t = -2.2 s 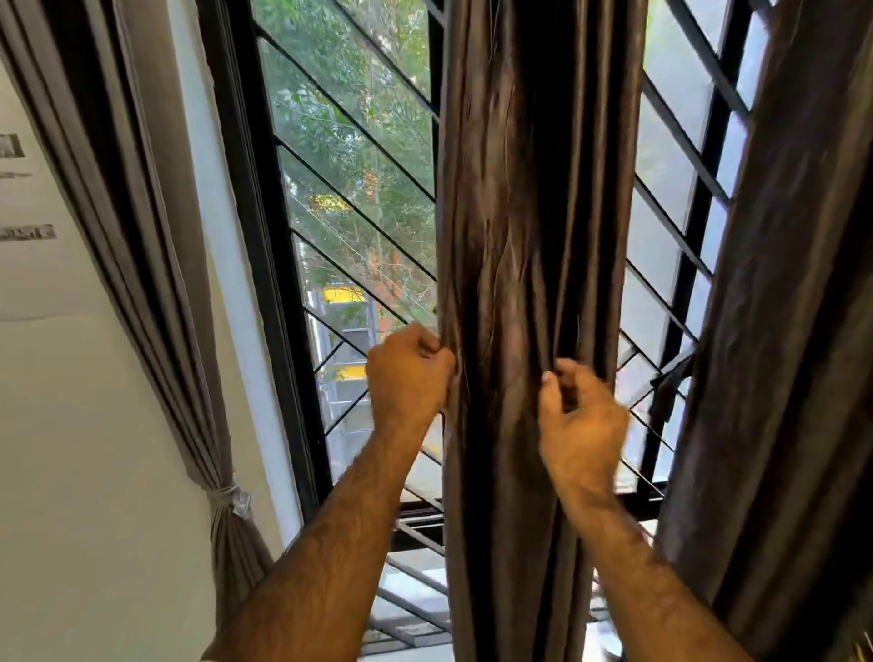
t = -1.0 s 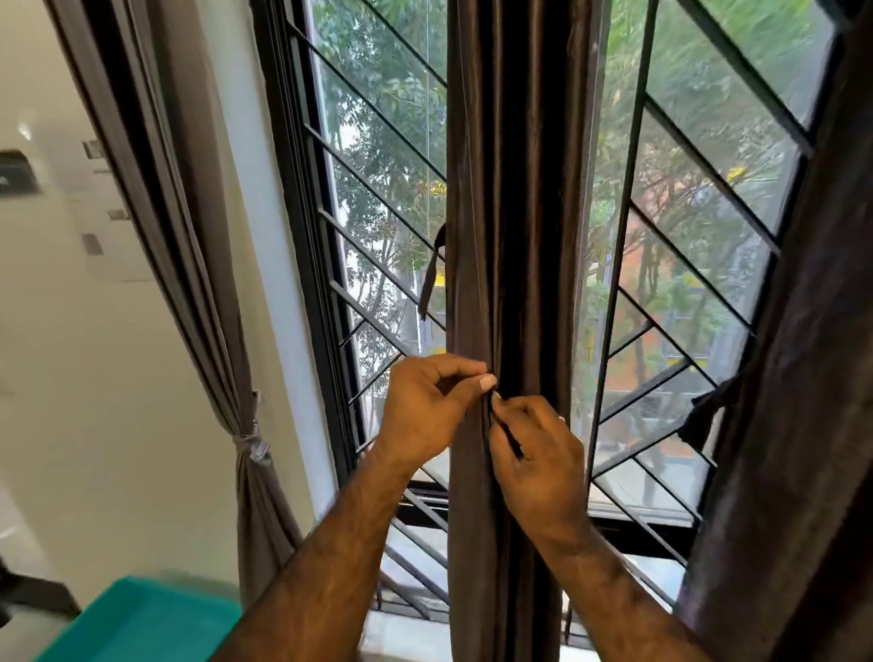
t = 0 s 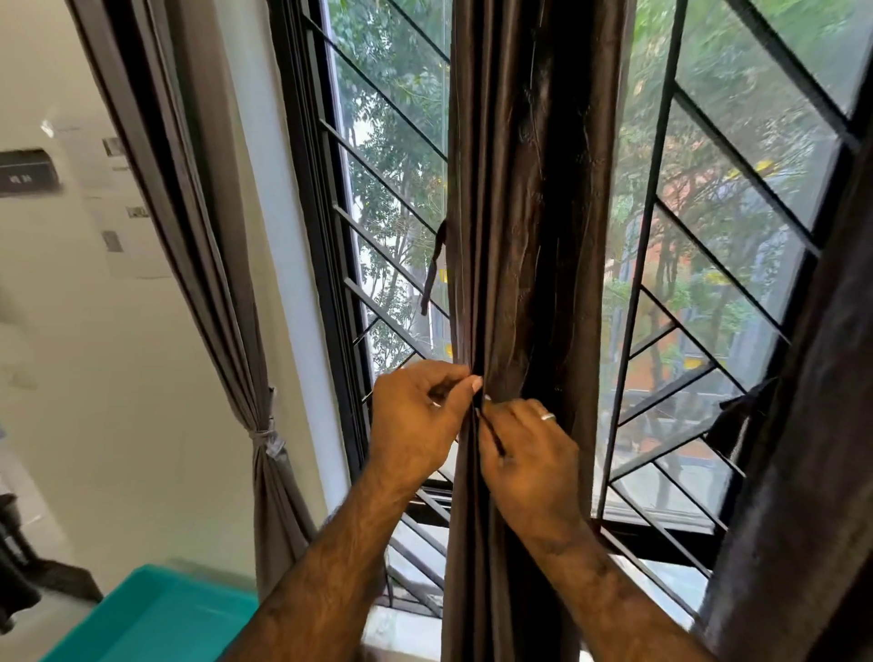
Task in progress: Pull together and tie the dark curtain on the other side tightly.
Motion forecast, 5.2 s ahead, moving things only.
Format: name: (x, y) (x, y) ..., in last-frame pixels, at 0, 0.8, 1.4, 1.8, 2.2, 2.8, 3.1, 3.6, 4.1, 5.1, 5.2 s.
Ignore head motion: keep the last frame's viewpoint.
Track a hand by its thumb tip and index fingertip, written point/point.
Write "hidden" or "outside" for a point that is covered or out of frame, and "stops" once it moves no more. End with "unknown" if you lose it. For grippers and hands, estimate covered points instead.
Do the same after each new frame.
dark brown curtain: (521, 334) (541, 353) (506, 350) (489, 356) (467, 361) (448, 358) (475, 353) (500, 354) (512, 366) (513, 359) (511, 356)
left hand: (472, 378)/(469, 373) (463, 379)/(460, 383) (464, 385)/(465, 388) (454, 389)/(453, 385) (428, 385)/(426, 383) (418, 388)/(407, 395) (426, 378)/(421, 387) (474, 392)/(469, 398) (480, 387)/(477, 399) (491, 377)/(489, 383) (492, 376)/(489, 382)
right hand: (486, 418)/(483, 413) (571, 398)/(612, 377) (509, 417)/(512, 404) (465, 438)/(465, 416) (468, 440)/(455, 410) (481, 407)/(505, 387) (515, 397)/(519, 398) (491, 444)/(485, 413) (503, 457)/(491, 440) (505, 432)/(500, 410) (502, 436)/(496, 410)

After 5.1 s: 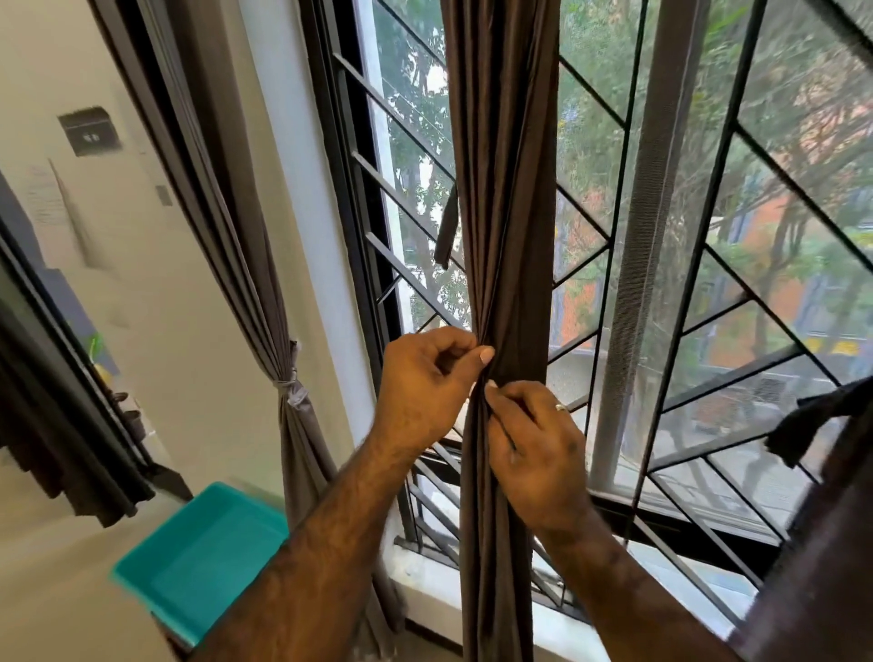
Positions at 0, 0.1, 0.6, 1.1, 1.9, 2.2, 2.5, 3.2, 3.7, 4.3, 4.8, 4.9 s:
dark brown curtain: (511, 328) (511, 324) (501, 323) (496, 321) (486, 315) (478, 316) (475, 325) (466, 321) (465, 313) (449, 315) stops
left hand: (480, 346)/(479, 353) (481, 345)/(480, 351) (465, 344)/(460, 355) (484, 344)/(484, 352) (462, 359)/(452, 374) (435, 353)/(418, 368) (443, 344)/(434, 333) (456, 352)/(442, 359) (424, 347)/(413, 363) (443, 343)/(431, 358) (444, 342)/(429, 352) (448, 343)/(439, 350)
right hand: (498, 408)/(495, 384) (495, 412)/(491, 383) (524, 355)/(528, 343) (508, 401)/(505, 375) (517, 361)/(517, 349) (518, 369)/(524, 370) (496, 370)/(497, 362) (459, 407)/(454, 373) (495, 362)/(493, 361) (460, 401)/(454, 372) (471, 385)/(459, 371) (484, 366)/(473, 356)

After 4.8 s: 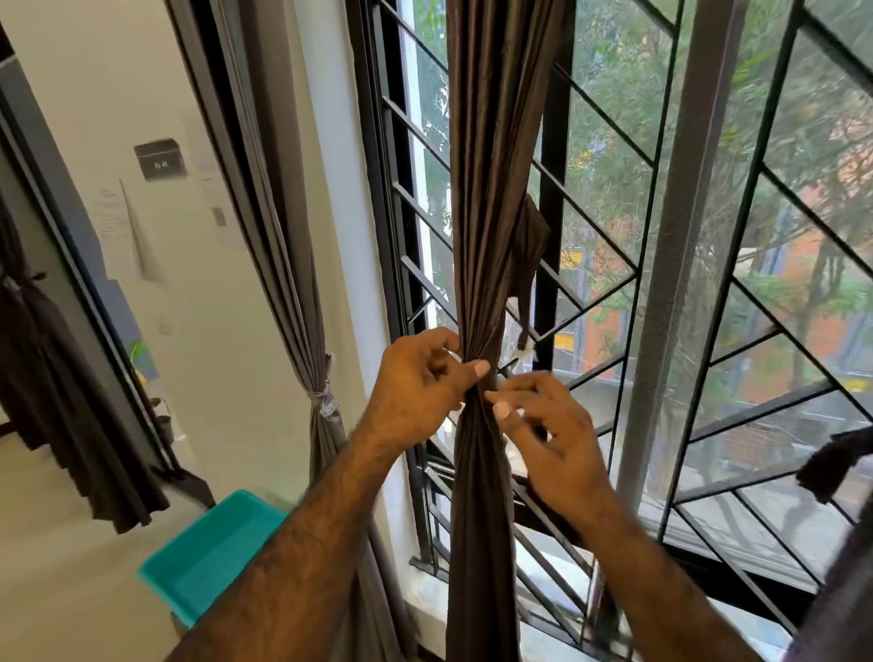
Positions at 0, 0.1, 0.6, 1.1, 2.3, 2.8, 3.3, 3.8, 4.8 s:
dark brown curtain: (480, 328) (485, 329) (517, 306) (506, 294) (518, 264) (536, 255) (549, 250) (553, 240) (566, 234)
dark fabric curtain tie: (528, 259) (528, 259) (528, 259) (528, 259) (543, 278) (518, 273) (534, 289) (576, 286) (553, 253)
left hand: (477, 359)/(463, 367) (481, 360)/(473, 366) (514, 369)/(502, 368) (505, 362)/(501, 354) (505, 347)/(497, 257) (508, 252)/(521, 269) (516, 241)/(509, 227) (535, 247)/(532, 231) (502, 260)/(548, 251)
right hand: (502, 401)/(490, 387) (514, 384)/(505, 373) (525, 302)/(533, 291) (556, 288)/(597, 256) (557, 213)/(549, 203) (544, 196)/(534, 227) (552, 210)/(539, 220) (563, 225)/(562, 213) (591, 277)/(588, 237)

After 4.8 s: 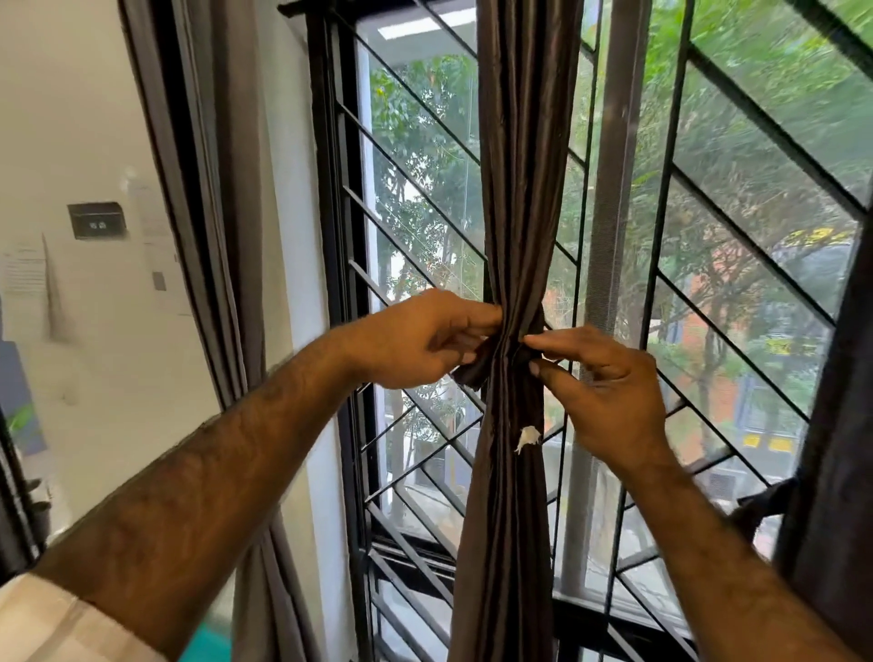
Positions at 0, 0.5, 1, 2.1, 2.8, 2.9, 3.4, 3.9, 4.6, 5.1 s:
dark brown curtain: (513, 328) (515, 339) (484, 344) (462, 337) (491, 350) (495, 352) (490, 356) (491, 357) (502, 357) (504, 363)
dark fabric curtain tie: (511, 362) (531, 367) (533, 296) (502, 294) (503, 304) (505, 306) (504, 313) (504, 316) (515, 315) (501, 324)
left hand: (458, 347)/(498, 341) (505, 320)/(504, 333) (522, 287)/(516, 282) (478, 289)/(474, 291) (480, 320)/(490, 276) (484, 319)/(491, 266) (480, 322)/(492, 292) (495, 353)/(472, 322) (494, 315)/(484, 317) (479, 334)/(471, 357)
right hand: (535, 364)/(531, 332) (524, 367)/(533, 337) (505, 356)/(506, 339) (495, 298)/(499, 288) (510, 310)/(517, 309) (512, 308)/(519, 311) (506, 321)/(519, 321) (518, 312)/(512, 311) (522, 309)/(515, 310) (502, 316)/(507, 316)

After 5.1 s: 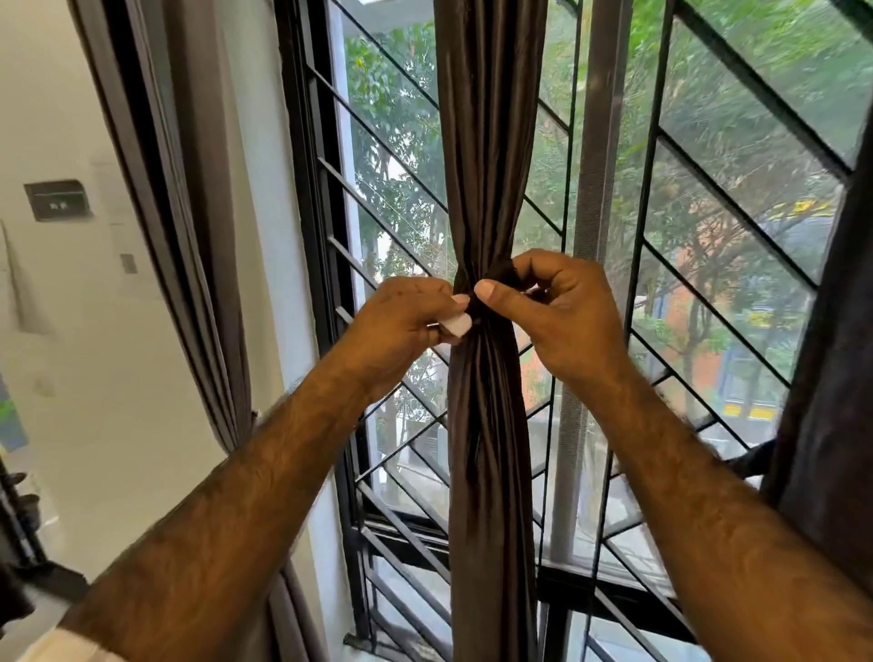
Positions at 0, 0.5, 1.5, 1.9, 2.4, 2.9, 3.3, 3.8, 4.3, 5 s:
dark brown curtain: (488, 334) (489, 349) (477, 318) (477, 331) (467, 332) outside stops
dark brown curtain: (828, 396) (828, 396) (828, 396) (828, 396) (828, 396) (828, 396) (828, 396) (828, 396) outside outside
dark fabric curtain tie: (484, 293) (477, 288) (464, 270) (457, 267) (438, 266) (465, 263) hidden hidden hidden hidden
left hand: (462, 305)/(455, 329) (475, 329)/(453, 283) (443, 280)/(438, 260) (446, 307)/(412, 283) (424, 324)/(383, 303) (445, 260)/(422, 266) (694, 155)/(647, 177) outside outside outside
right hand: (485, 285)/(490, 284) (467, 253)/(478, 241) (476, 256)/(467, 217) (460, 218)/(468, 198) (455, 197)/(467, 182) (550, 241)/(545, 228) outside outside outside outside

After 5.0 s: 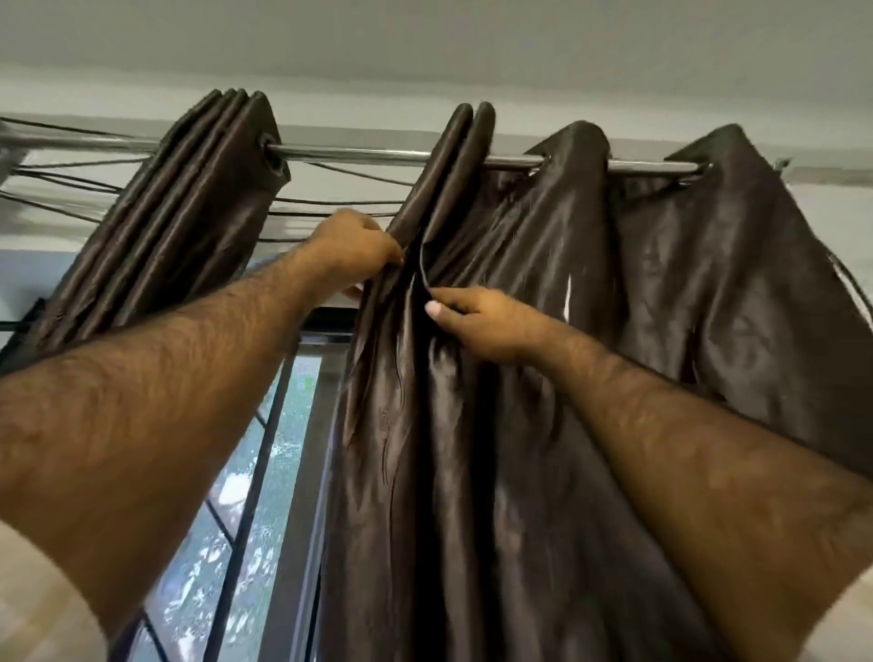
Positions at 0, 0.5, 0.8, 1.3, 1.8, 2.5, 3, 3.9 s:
dark brown curtain: (559, 396) (627, 378) (601, 377) (580, 368) (545, 366) (514, 321) (498, 339) (589, 422)
left hand: (395, 257)/(394, 259) (473, 228)/(468, 233) (480, 197)/(488, 237) (482, 206)/(490, 211) (449, 136)/(452, 177) (482, 100)/(510, 163) (459, 113)/(497, 168) (490, 237)/(541, 309)
right hand: (428, 308)/(417, 323) (587, 278)/(576, 268) (564, 222)/(572, 259) (593, 259)/(576, 245) (622, 172)/(583, 191) (556, 123)/(495, 168) (575, 146)/(516, 193) (580, 243)/(520, 290)

